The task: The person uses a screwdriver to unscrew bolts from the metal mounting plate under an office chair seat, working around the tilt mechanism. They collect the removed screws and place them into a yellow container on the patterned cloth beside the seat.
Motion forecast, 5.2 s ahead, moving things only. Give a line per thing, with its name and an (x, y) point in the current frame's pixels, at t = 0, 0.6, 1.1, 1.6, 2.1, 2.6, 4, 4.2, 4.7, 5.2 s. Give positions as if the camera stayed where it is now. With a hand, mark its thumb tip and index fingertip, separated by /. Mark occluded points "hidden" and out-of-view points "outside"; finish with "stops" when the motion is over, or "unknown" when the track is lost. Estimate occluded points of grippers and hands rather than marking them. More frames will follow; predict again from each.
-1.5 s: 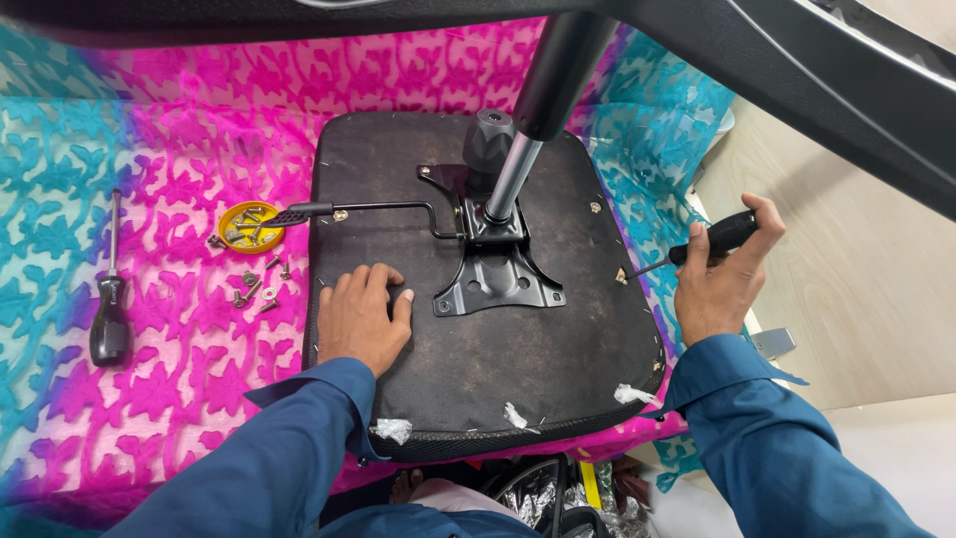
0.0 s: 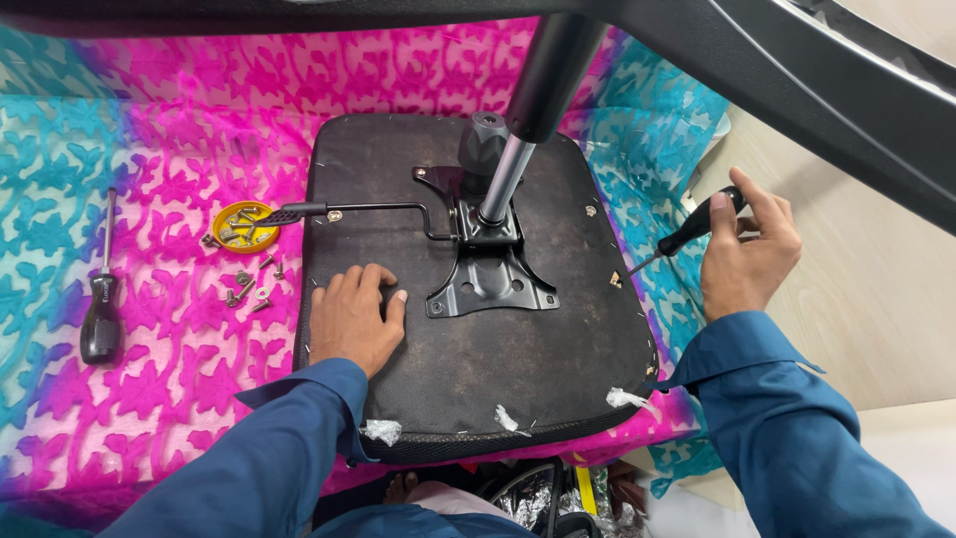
right hand: (716, 201)/(732, 172) (719, 185)/(729, 177) (708, 187)/(722, 178) (704, 176)/(720, 171) (695, 179)/(718, 178) (710, 180)/(723, 172) (705, 168)/(717, 169) (718, 177)/(720, 157) (736, 179)/(738, 154) (728, 179)/(728, 154)

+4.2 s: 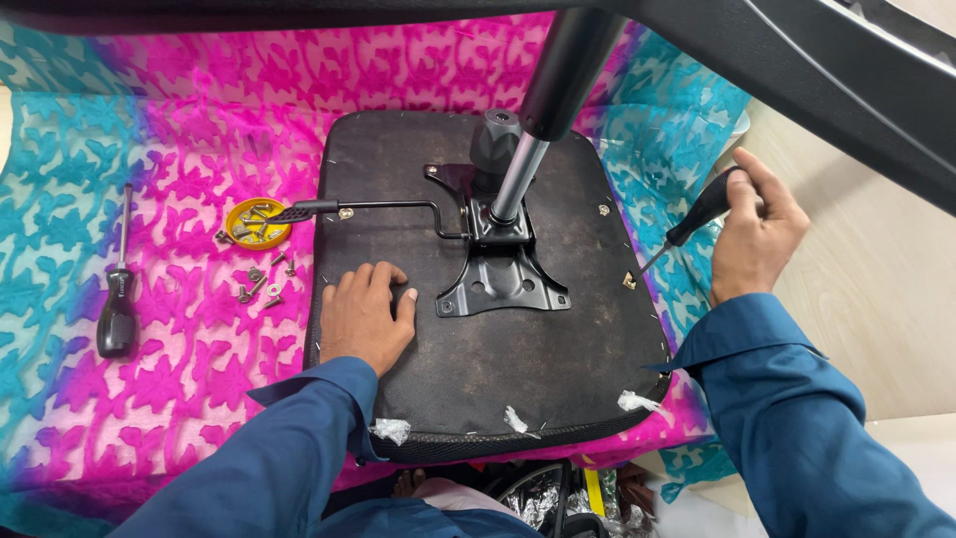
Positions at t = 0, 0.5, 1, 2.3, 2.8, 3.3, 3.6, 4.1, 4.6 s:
right hand: (737, 179)/(738, 158) (754, 181)/(757, 155) (746, 181)/(747, 155) (722, 160)/(729, 151) (727, 164)/(735, 160) (735, 167)/(753, 151) (744, 176)/(748, 162) (740, 166)/(736, 157) (753, 163)/(744, 148)

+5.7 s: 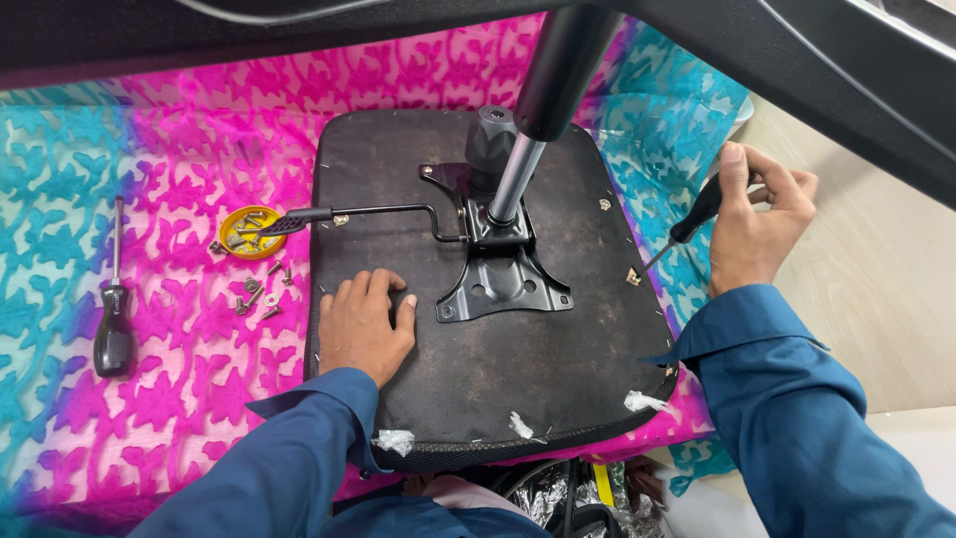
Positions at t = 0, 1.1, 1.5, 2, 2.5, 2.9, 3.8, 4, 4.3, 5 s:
right hand: (729, 153)/(733, 150) (717, 153)/(724, 152) (718, 156)/(723, 156) (735, 150)/(739, 151) (731, 155)/(732, 148) (744, 154)/(744, 151) (765, 171)/(755, 148) (743, 160)/(748, 164) (754, 170)/(752, 141) (742, 163)/(741, 161)

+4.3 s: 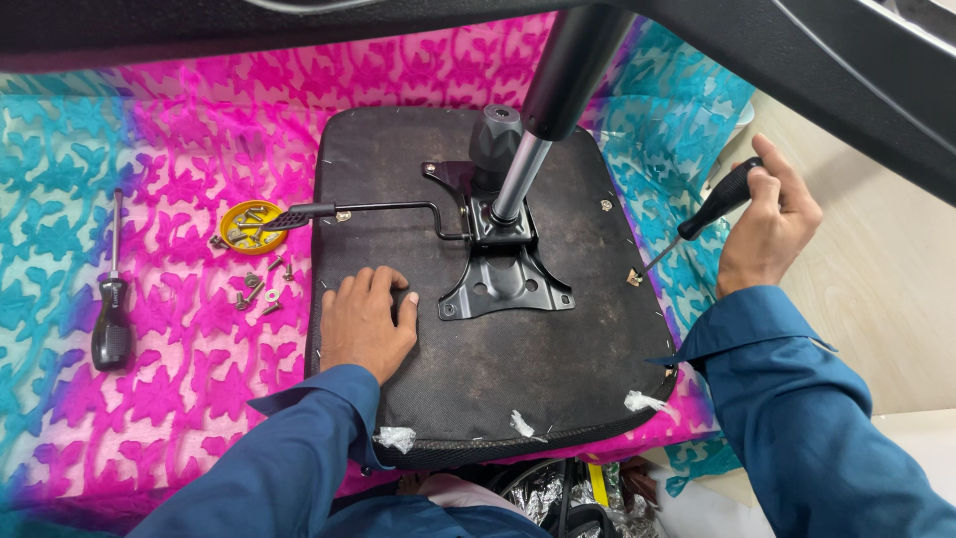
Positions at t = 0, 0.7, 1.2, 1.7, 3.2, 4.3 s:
right hand: (759, 172)/(757, 143) (747, 164)/(745, 162) (730, 158)/(733, 151) (749, 160)/(745, 150) (735, 156)/(735, 147) (758, 151)/(756, 128)

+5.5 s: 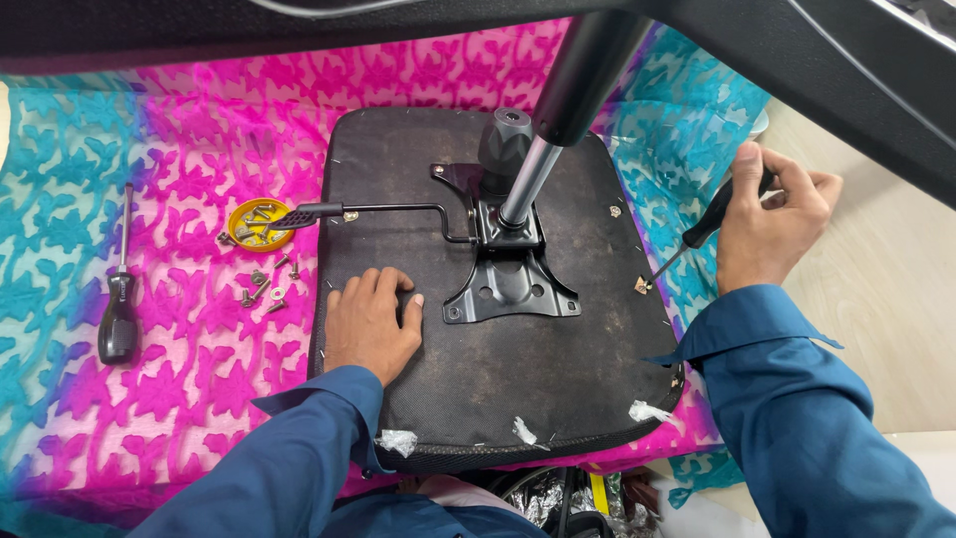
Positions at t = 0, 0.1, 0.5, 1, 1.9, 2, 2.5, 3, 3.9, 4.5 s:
black-handled screwdriver: (708, 223) (708, 223) (712, 224) (706, 225) (719, 234) (716, 236) (711, 238) (710, 236) (603, 267) (597, 278)
right hand: (744, 151)/(752, 149) (741, 158)/(752, 147) (755, 154)/(753, 152) (757, 171)/(747, 157) (777, 187)/(783, 152) (766, 186)/(768, 169) (760, 184)/(758, 168) (759, 176)/(761, 168) (607, 316)/(609, 300) (638, 290)/(653, 290)

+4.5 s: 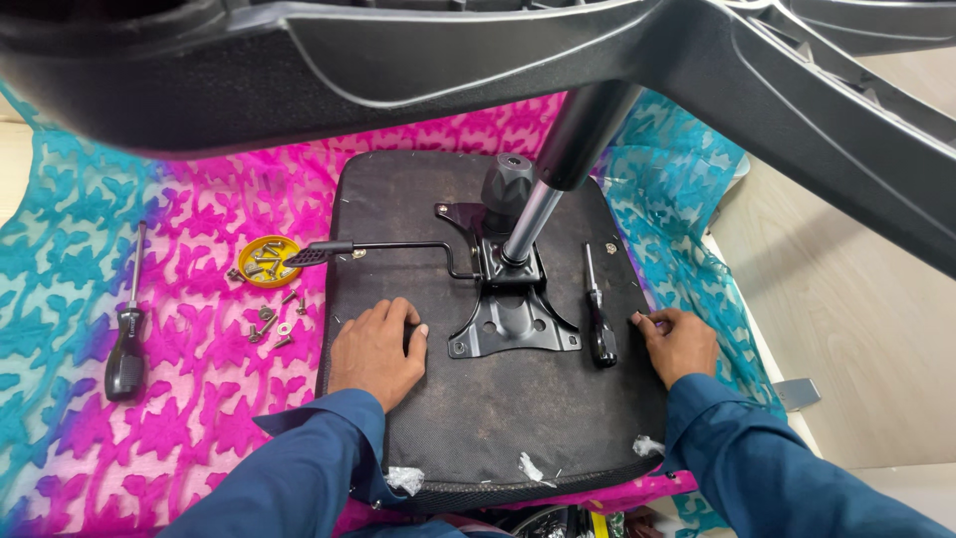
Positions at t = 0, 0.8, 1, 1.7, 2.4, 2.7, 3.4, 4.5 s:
small metal bolt with washer: hidden (647, 317) (648, 316) (655, 313) hidden hidden (660, 313) (452, 290)
right hand: (635, 319)/(651, 320) (636, 318)/(642, 308) (638, 318)/(642, 310) (634, 318)/(639, 303) (638, 324)/(642, 316) (637, 320)/(644, 312) (647, 315)/(643, 305) (505, 293)/(508, 277)

